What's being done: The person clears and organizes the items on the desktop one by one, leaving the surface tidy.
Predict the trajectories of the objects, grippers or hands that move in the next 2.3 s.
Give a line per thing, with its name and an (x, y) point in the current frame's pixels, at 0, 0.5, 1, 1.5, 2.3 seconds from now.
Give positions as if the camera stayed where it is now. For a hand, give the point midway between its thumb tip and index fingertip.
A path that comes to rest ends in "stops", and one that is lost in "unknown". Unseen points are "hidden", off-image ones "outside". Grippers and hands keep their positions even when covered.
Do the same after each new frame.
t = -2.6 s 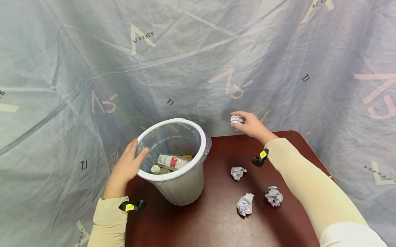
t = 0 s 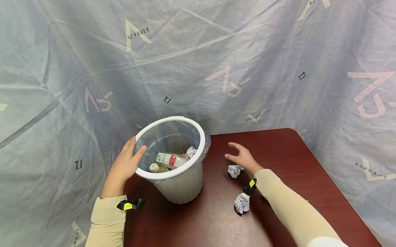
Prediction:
crumpled white paper ball: (235, 171) (232, 170) (233, 169) (236, 152) hidden
right hand: (227, 150) (228, 164) (233, 170) (235, 152) unknown

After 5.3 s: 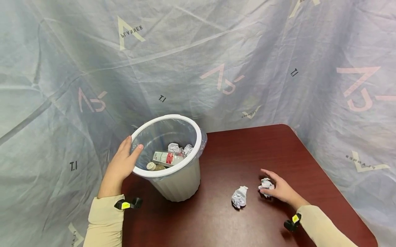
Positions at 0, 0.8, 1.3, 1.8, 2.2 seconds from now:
crumpled white paper ball: (267, 187) (266, 183) (265, 163) (255, 141) hidden
right hand: (261, 181) (264, 184) (263, 164) (251, 140) unknown

